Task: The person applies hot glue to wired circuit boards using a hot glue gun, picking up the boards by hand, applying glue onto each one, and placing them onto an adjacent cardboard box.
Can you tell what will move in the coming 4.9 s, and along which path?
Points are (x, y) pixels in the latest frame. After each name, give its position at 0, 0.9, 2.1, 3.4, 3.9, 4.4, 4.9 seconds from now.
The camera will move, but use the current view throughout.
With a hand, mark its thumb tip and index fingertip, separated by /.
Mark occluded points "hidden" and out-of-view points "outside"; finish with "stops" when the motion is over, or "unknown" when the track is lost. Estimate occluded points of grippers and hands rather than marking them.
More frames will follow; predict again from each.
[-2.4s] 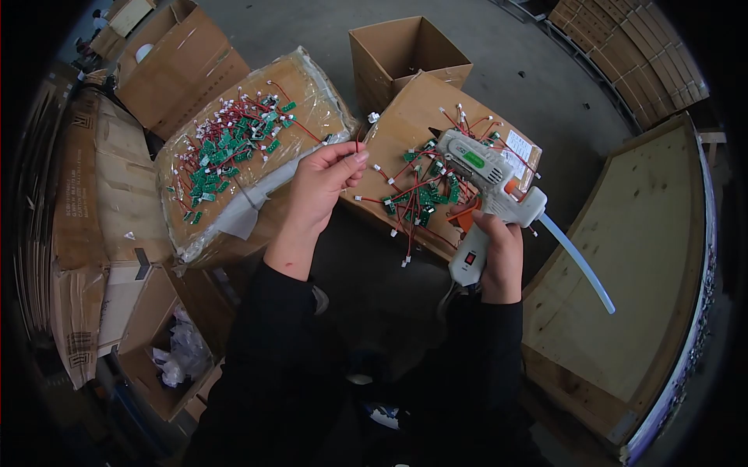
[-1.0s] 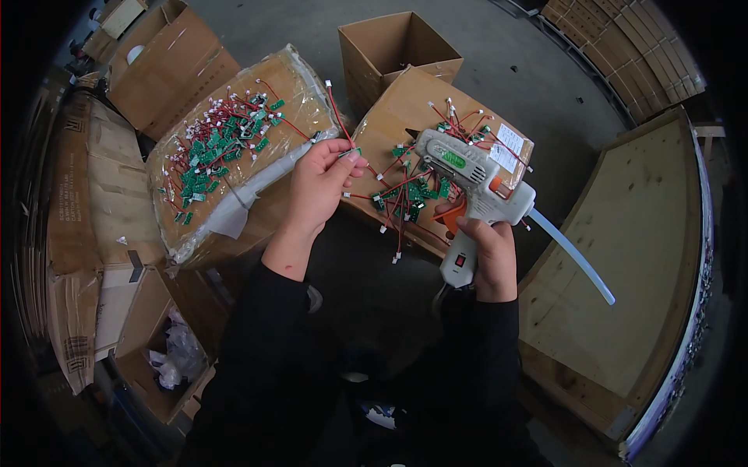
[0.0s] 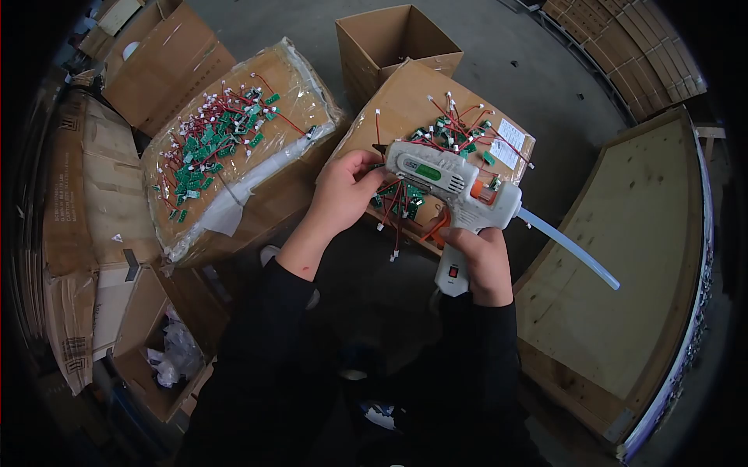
white hot glue gun: (458, 194) (456, 196) (514, 182) (521, 179) (514, 178) (511, 183) (507, 181)
green circuit board with red wire: hidden hidden (377, 197) (377, 190) (375, 188) (377, 186) (377, 180)
left hand: (382, 170)/(383, 165) (392, 177)/(392, 174) (373, 163)/(368, 157) (384, 202)/(379, 184) (376, 201)/(380, 181) (376, 194)/(379, 179) (369, 183)/(378, 170)
right hand: (449, 230)/(446, 207) (446, 232)/(444, 206) (504, 223)/(493, 191) (512, 219)/(501, 193) (507, 217)/(496, 191) (503, 220)/(492, 195) (498, 219)/(487, 194)

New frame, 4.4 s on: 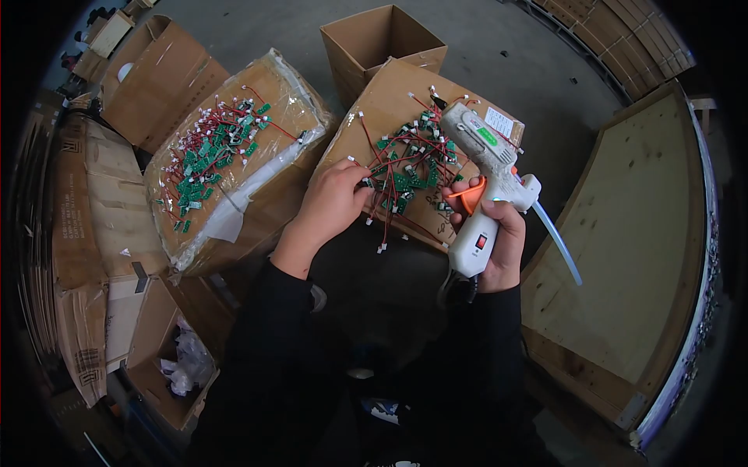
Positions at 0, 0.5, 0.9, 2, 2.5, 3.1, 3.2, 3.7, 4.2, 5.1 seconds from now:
white hot glue gun: (493, 166) (489, 165) (487, 160) (476, 161) (465, 167) (465, 168) (465, 168) (466, 167) (469, 167) (443, 178)
green circuit board with red wire: (366, 182) (365, 176) (355, 169) (346, 170) (359, 172) (358, 170) (358, 170) (360, 166) (345, 156) (340, 149)
left hand: (365, 190)/(367, 175) (357, 180)/(365, 166) (356, 171)/(359, 161) (362, 169)/(362, 161) (369, 174)/(370, 163) (367, 172)/(367, 161) (367, 173)/(367, 162) (366, 167)/(362, 159) (349, 158)/(346, 150) (340, 153)/(338, 142)
right hand: (488, 203)/(476, 180) (483, 203)/(472, 180) (483, 199)/(471, 175) (472, 202)/(458, 174) (456, 203)/(450, 175) (454, 205)/(449, 174) (455, 206)/(449, 173) (456, 206)/(448, 173) (463, 204)/(453, 181) (444, 228)/(425, 198)

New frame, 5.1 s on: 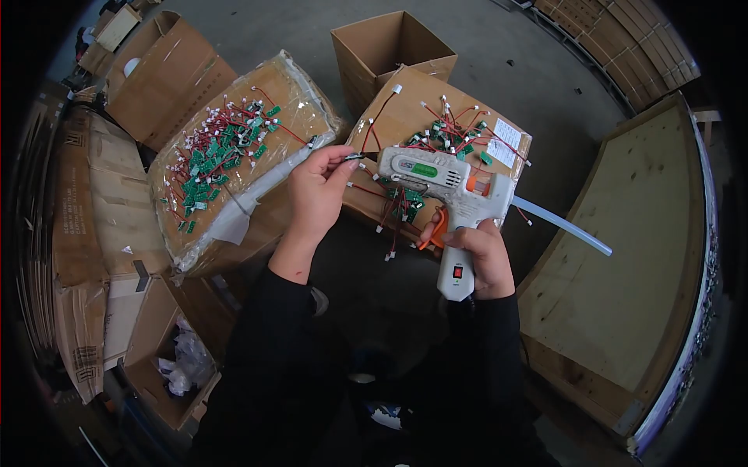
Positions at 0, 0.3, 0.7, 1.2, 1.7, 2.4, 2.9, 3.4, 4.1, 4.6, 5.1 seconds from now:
white hot glue gun: (456, 190) (455, 190) (459, 186) (464, 180) (486, 179) (498, 181) (446, 187) (436, 187) (437, 187) (464, 177) (496, 179)
green circuit board with red wire: hidden hidden hidden hidden (388, 176) (371, 156) (342, 154) (338, 157) (340, 157) hidden hidden
right hand: (456, 240)/(437, 209) (454, 240)/(436, 208) (451, 235)/(438, 205) (459, 224)/(441, 197) (478, 221)/(463, 194) (494, 225)/(480, 190) (446, 236)/(430, 206) (439, 238)/(423, 201) (437, 233)/(423, 212) (460, 222)/(444, 188) (491, 218)/(479, 185)

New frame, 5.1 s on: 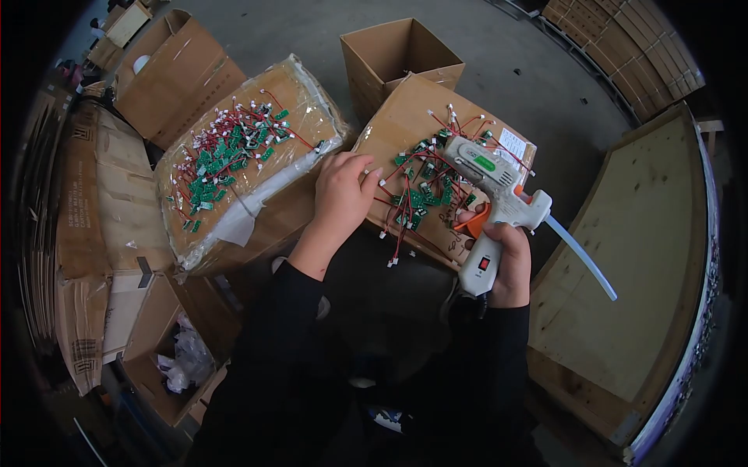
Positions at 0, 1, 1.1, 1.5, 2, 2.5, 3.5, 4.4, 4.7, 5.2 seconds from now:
white hot glue gun: (500, 189) (528, 197) (522, 194) (501, 186) (484, 181) (472, 180) (475, 182) (471, 184) stops
green circuit board with red wire: hidden (416, 165) (412, 162) (367, 156) (324, 149) (351, 169) (373, 181) (353, 169) stops
left hand: (376, 171)/(369, 159) (411, 164)/(406, 162) (402, 159)/(400, 156) (359, 155)/(358, 147) (313, 149)/(323, 136) (342, 166)/(344, 160) (366, 174)/(371, 169) (350, 166)/(355, 162) (346, 161)/(352, 161) (345, 163)/(347, 162)
right hand: (494, 227)/(483, 194) (518, 240)/(506, 210) (513, 238)/(501, 208) (494, 231)/(482, 196) (474, 222)/(466, 194) (466, 219)/(459, 191) (469, 221)/(462, 190) (467, 227)/(456, 195) stops

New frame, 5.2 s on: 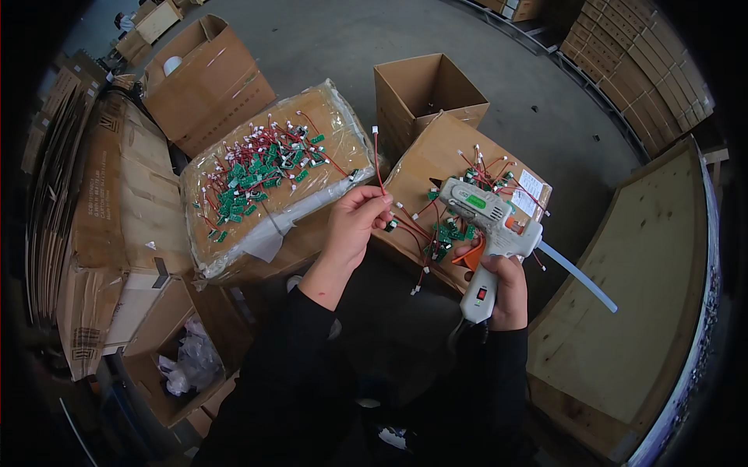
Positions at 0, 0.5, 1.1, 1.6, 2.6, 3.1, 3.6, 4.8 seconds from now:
white hot glue gun: (494, 224) (495, 224) (489, 228) (479, 234) (478, 235) (477, 234) (478, 234) (484, 232)
green circuit board with red wire: (387, 201) (388, 193) (381, 187) (380, 190) (388, 194) (387, 195) hidden (340, 177)
left hand: (384, 195)/(386, 194) (379, 190)/(386, 188) (372, 188)/(375, 181) (376, 194)/(374, 183) (384, 198)/(386, 187) (384, 198)/(386, 188) unknown
right hand: (488, 263)/(479, 232) (491, 259)/(482, 236) (486, 273)/(474, 232) (480, 279)/(461, 243) (478, 280)/(460, 249) (477, 279)/(460, 249) (477, 279)/(461, 248) (480, 274)/(465, 242)

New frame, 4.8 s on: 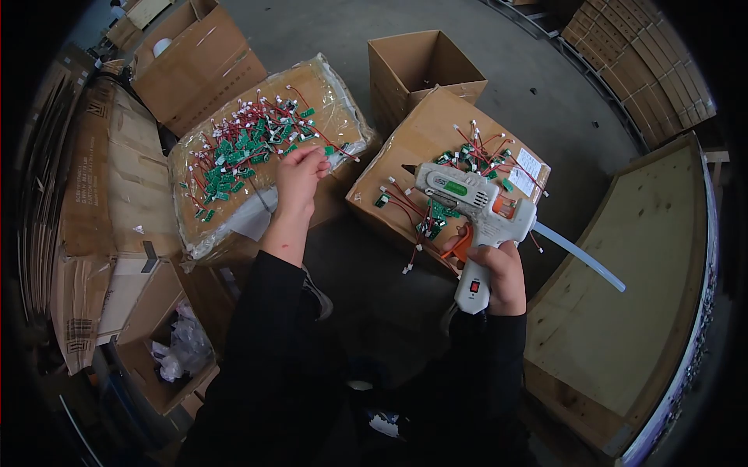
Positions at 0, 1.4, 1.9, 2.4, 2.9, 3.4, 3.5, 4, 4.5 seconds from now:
green circuit board with red wire: (330, 151) hidden hidden hidden hidden hidden hidden hidden (315, 134)
green circuit board with red wire: (345, 146) hidden (333, 152) (337, 147) (330, 143) (294, 124) (281, 122) hidden hidden
left hand: (321, 148)/(323, 147) (340, 153)/(344, 146) (338, 154)/(332, 148) (339, 153)/(334, 148) (331, 149)/(326, 147) (300, 131)/(297, 126) (284, 130)/(278, 122) (317, 152)/(313, 139) (323, 146)/(316, 129)
right hand: (477, 254)/(461, 219) (479, 254)/(467, 222) (470, 250)/(458, 218) (482, 252)/(470, 219) (483, 254)/(471, 217) (482, 251)/(467, 218) (480, 251)/(465, 218) (481, 245)/(471, 212) (489, 247)/(479, 214)

